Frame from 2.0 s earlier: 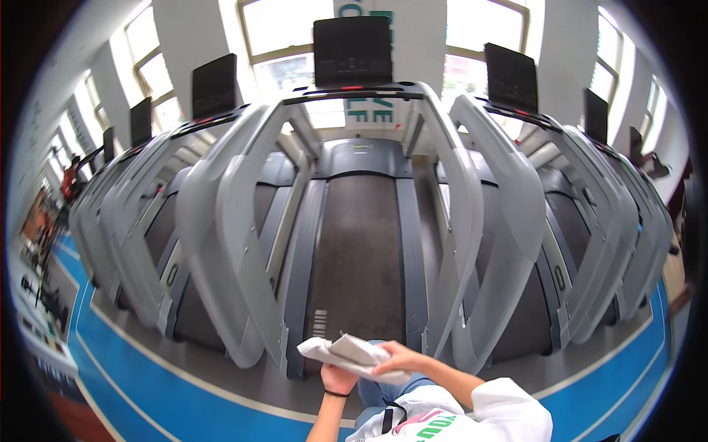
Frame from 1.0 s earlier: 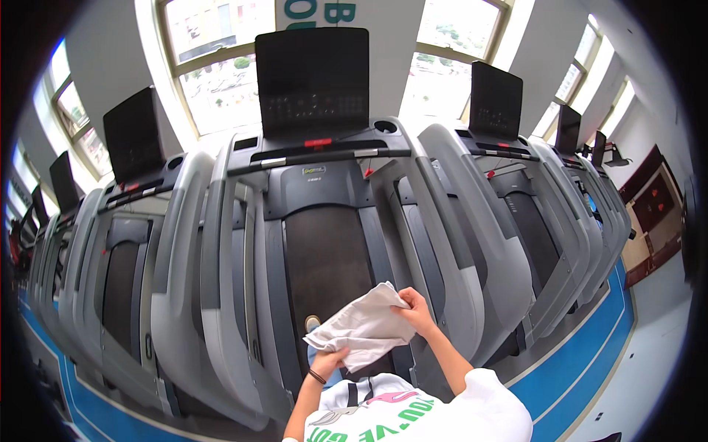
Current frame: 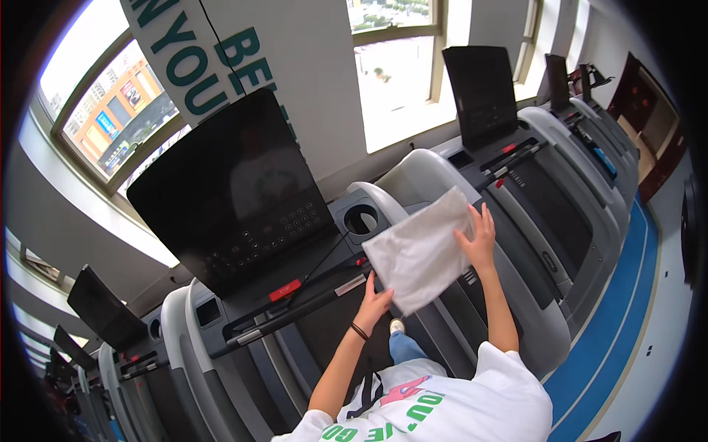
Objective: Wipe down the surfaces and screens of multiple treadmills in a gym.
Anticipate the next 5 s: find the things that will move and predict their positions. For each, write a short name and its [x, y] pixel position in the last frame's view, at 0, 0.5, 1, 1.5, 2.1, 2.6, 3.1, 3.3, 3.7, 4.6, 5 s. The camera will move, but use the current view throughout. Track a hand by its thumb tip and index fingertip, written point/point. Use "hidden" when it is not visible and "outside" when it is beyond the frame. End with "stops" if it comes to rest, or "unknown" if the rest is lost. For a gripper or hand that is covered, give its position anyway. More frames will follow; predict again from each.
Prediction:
white cleaning cloth: [420, 252] [400, 248] [385, 221] [362, 210] [373, 202] [386, 226] [378, 224] [420, 268] [424, 269] [472, 318] [496, 364]
left hand: [391, 291]/[378, 279] [344, 310]/[335, 300] [379, 266]/[362, 241] [382, 254]/[373, 235] [389, 251]/[383, 239] [358, 265]/[351, 251] [264, 352]/[245, 359] [274, 376]/[266, 386] [325, 363]/[320, 363] [380, 338]/[381, 333] [418, 366]/[424, 347]
right hand: [461, 226]/[474, 208] [396, 244]/[416, 223] [373, 213]/[391, 198] [361, 204]/[362, 203] [369, 198]/[372, 198] [379, 253]/[370, 231] [370, 254]/[369, 230] [415, 300]/[419, 270] [418, 277]/[432, 244] [475, 305]/[468, 318] [502, 356]/[491, 362]

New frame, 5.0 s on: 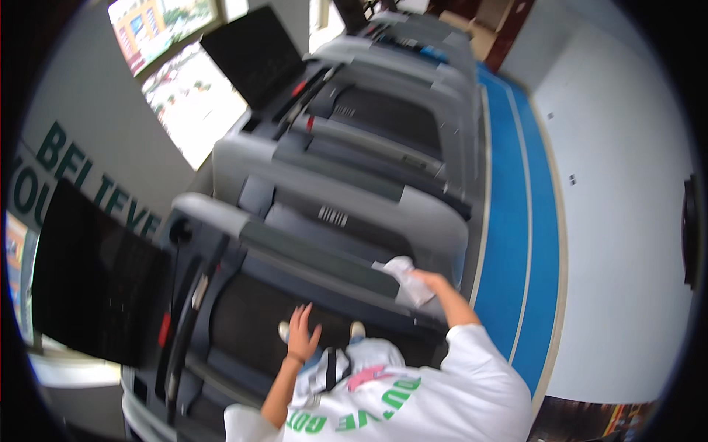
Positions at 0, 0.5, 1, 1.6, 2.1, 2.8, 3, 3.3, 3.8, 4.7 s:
white cleaning cloth: [407, 281] [455, 312] [369, 281] [274, 229] [173, 347] [151, 400] [134, 374] [127, 356] [153, 400] outside
left hand: [318, 327]/[309, 307] [263, 413]/[242, 405] outside outside outside outside outside outside outside outside
right hand: [406, 270]/[402, 282] [459, 307]/[453, 308] [366, 295]/[366, 260] [268, 229]/[270, 205] [155, 328]/[159, 326] [169, 423]/[160, 411] [150, 402]/[146, 387] [139, 381]/[139, 366] [171, 412]/[166, 398] outside

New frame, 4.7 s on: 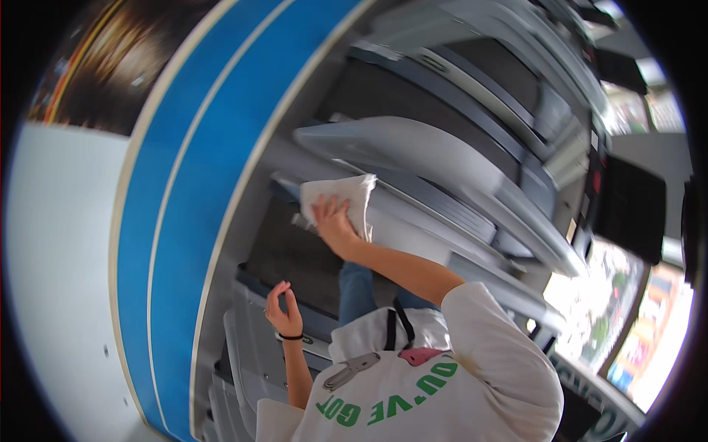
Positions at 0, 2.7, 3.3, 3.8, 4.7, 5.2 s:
white cleaning cloth: [341, 204] [544, 327] [529, 345] [580, 295] [492, 157] [458, 121]
left hand: [288, 291]/[285, 286] [431, 245]/[428, 236] [433, 249]/[430, 238] [437, 256]/[434, 243] [474, 270]/[472, 258] [290, 397]/[273, 409]
right hand: [328, 225]/[317, 204] [526, 331]/[543, 322] [513, 342]/[529, 334] [580, 294]/[574, 288] [460, 160]/[487, 143] [432, 138]/[454, 104]

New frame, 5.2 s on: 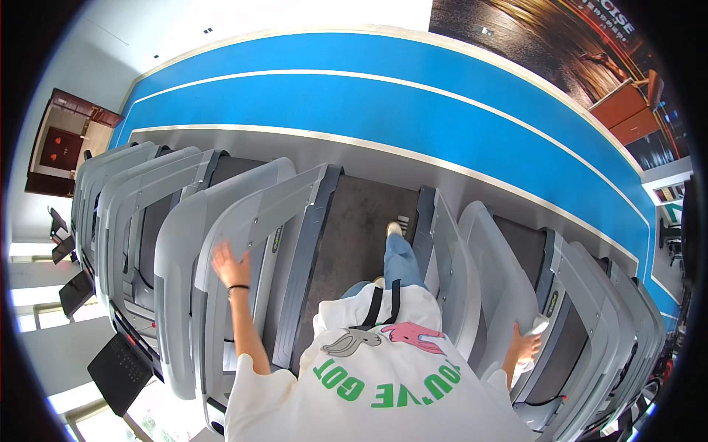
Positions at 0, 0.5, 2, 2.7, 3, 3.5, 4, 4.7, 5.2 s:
white cleaning cloth: [531, 340] [524, 355] [499, 371] [452, 372] [459, 363] [503, 337] [492, 325] [460, 383] outside
left hand: [249, 257]/[230, 241] [233, 267]/[205, 266] [502, 118]/[499, 114] [586, 257]/[586, 258] [575, 289]/[580, 299] [610, 324]/[615, 326] [601, 331]/[608, 324] [572, 403]/[577, 392] [562, 423]/[567, 413]
right hand: [515, 326]/[542, 334] [508, 341]/[535, 349] [508, 362]/[507, 377] [452, 360]/[451, 378] [456, 351]/[458, 369] [511, 317]/[497, 337] [498, 319]/[480, 323] [460, 388]/[440, 389] outside

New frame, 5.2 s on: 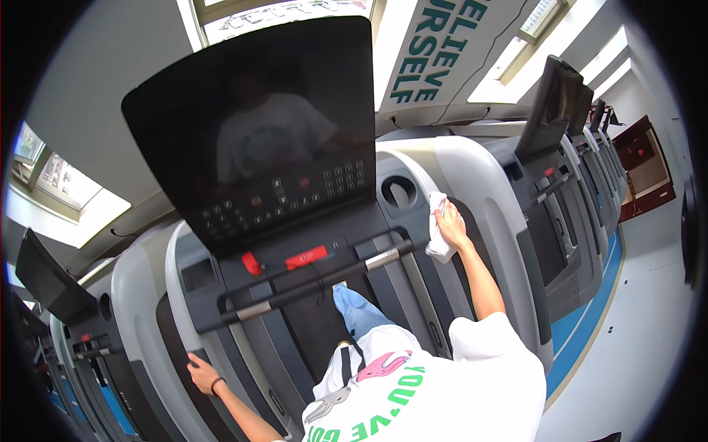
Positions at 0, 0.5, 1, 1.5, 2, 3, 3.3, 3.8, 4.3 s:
white cleaning cloth: [440, 227] [394, 172] [398, 230] [317, 259] [289, 270] [408, 248] [417, 268] [432, 310] [417, 295]
red safety key with cord: [251, 263] [251, 263] [251, 263] [251, 263] [251, 263] outside [295, 400] [279, 278] [273, 286]
left hand: [190, 354]/[192, 364] [188, 370]/[191, 380] [187, 374]/[187, 382] [205, 360]/[189, 364] [224, 326]/[205, 320] outside/[266, 437] [289, 398]/[301, 393] [285, 280]/[287, 279] [268, 286]/[279, 278]
right hand: [436, 212]/[447, 201] [382, 162]/[385, 156] [390, 247]/[382, 233] [322, 273]/[293, 269] [295, 263]/[287, 244] [420, 238]/[425, 223] [428, 258]/[435, 240] [448, 298]/[453, 281] [426, 282]/[431, 267]

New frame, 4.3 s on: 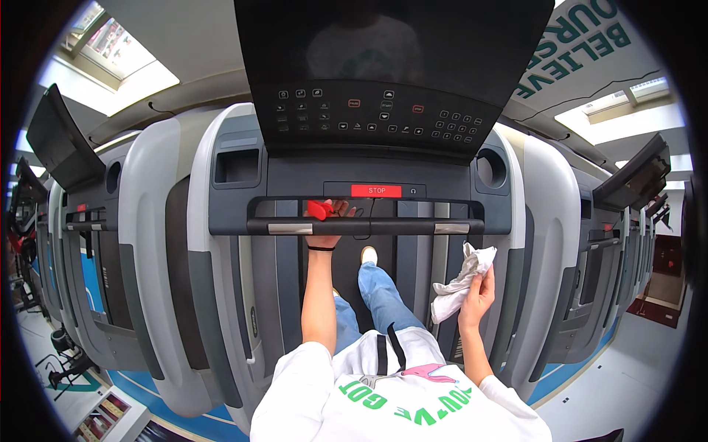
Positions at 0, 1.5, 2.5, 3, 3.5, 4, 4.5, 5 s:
white cleaning cloth: [462, 282] [365, 216] [371, 221] [422, 227] stops
red safety key with cord: [319, 209] hidden [329, 201] [364, 267] [362, 269] [270, 361] [281, 241] [296, 210]
left hand: [310, 207]/[327, 202] [325, 216]/[347, 197] [349, 225]/[351, 219] [284, 274]/[292, 268] [364, 268]/[356, 272] [273, 365]/[272, 378] [255, 243]/[262, 278] [280, 203]/[280, 221]
right hand: [479, 273]/[487, 259] [343, 202]/[353, 208] [336, 213]/[341, 216] [403, 244]/[402, 219] [410, 242]/[416, 211] stops

